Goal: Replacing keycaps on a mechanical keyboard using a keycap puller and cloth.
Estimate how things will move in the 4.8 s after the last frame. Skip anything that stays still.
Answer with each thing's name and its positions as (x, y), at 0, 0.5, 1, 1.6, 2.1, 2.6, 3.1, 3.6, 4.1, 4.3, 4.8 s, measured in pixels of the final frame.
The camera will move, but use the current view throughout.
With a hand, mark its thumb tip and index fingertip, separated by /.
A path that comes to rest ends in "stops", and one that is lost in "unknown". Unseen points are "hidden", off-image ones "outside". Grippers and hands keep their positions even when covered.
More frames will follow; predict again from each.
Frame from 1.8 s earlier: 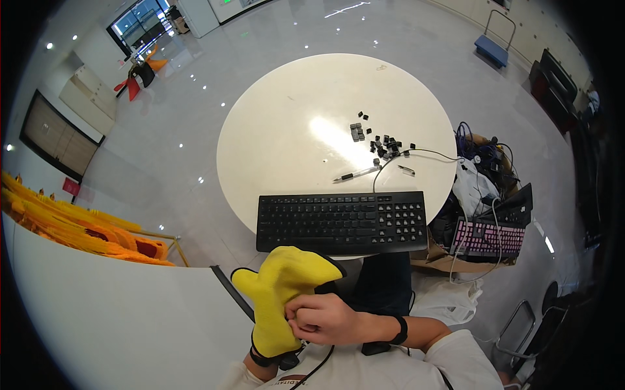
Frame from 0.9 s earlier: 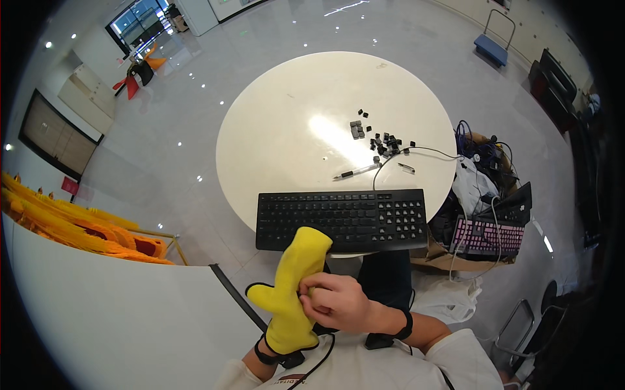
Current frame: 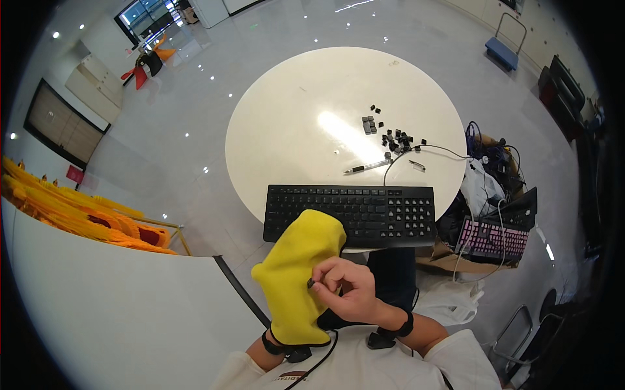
yellow cleaning cloth: (296, 273) (296, 274) (298, 274) (301, 277) (296, 287) (305, 287) (310, 287) (316, 288) (315, 294) (317, 296) (309, 300)
black keycap: (311, 284) (309, 285) (310, 285) (330, 276) (397, 193) (392, 192) hidden hidden hidden hidden hidden
left hand: (324, 304)/(322, 282) (328, 302)/(325, 281) (331, 297)/(329, 279) (332, 283)/(334, 268) (329, 278)/(336, 263) (336, 279)/(345, 267) (343, 280)/(355, 268) (353, 284)/(365, 269) (348, 290)/(364, 276) (347, 292)/(364, 280) (339, 295)/(355, 283)
right hand: (313, 288)/(331, 292) (315, 292)/(312, 284) (316, 289)/(315, 281) (334, 281)/(334, 276) (400, 197)/(399, 191) (397, 198)/(395, 192) (397, 196)/(396, 193) (400, 190)/(396, 192) (397, 188)/(394, 189) (397, 188)/(394, 186) (399, 192)/(397, 187)

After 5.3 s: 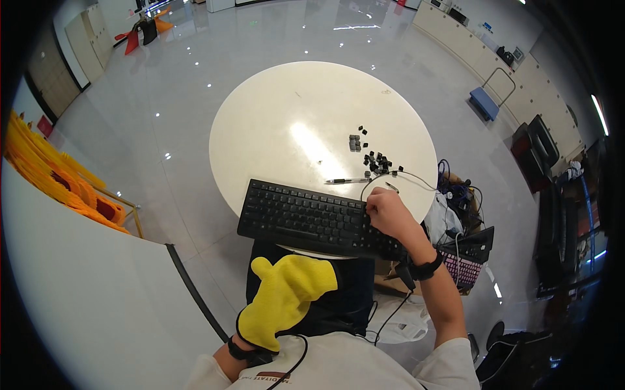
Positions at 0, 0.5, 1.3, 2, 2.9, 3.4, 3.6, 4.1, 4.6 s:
left hand: (313, 295)/(328, 282) (311, 293)/(326, 278) (308, 292)/(322, 276) (303, 297)/(315, 280) unknown

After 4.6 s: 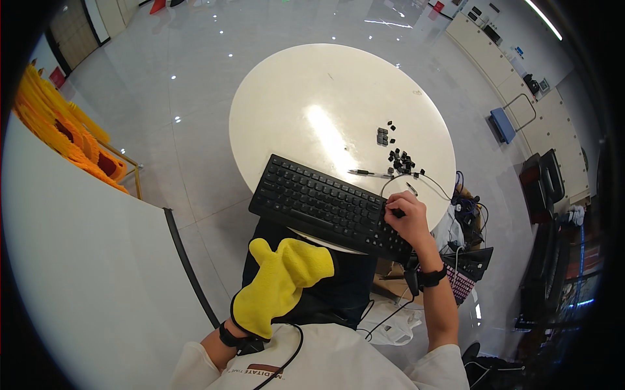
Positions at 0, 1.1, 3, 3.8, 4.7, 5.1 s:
black keycap: (390, 123) (390, 123) (393, 117) (332, 267) (322, 271) (323, 275)
right hand: (388, 211)/(391, 207) (387, 211)/(391, 208) (397, 121)/(395, 119) (330, 273)/(334, 261) (327, 277)/(325, 269) (330, 277)/(328, 270)

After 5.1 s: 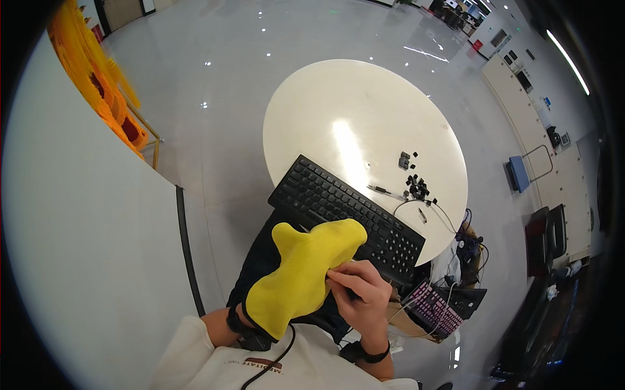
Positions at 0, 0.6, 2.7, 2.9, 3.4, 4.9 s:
left hand: (343, 272)/(352, 235) (337, 277)/(361, 243) (342, 283)/(353, 243) (332, 290)/(343, 250) stops
right hand: (331, 280)/(332, 273) (331, 283)/(332, 274) (323, 272)/(332, 269) (308, 291)/(317, 287) (320, 282)/(340, 267) (321, 290)/(345, 276)

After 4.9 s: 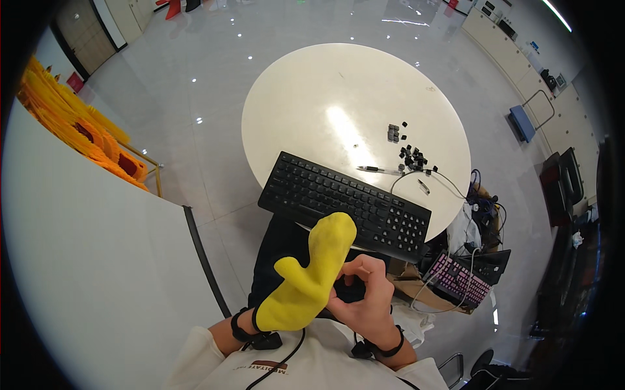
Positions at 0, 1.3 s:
yellow cleaning cloth: (310, 274) (293, 262)
left hand: (333, 284)/(339, 242) (327, 261)/(329, 217)
right hand: (323, 284)/(343, 266) (313, 284)/(314, 274)

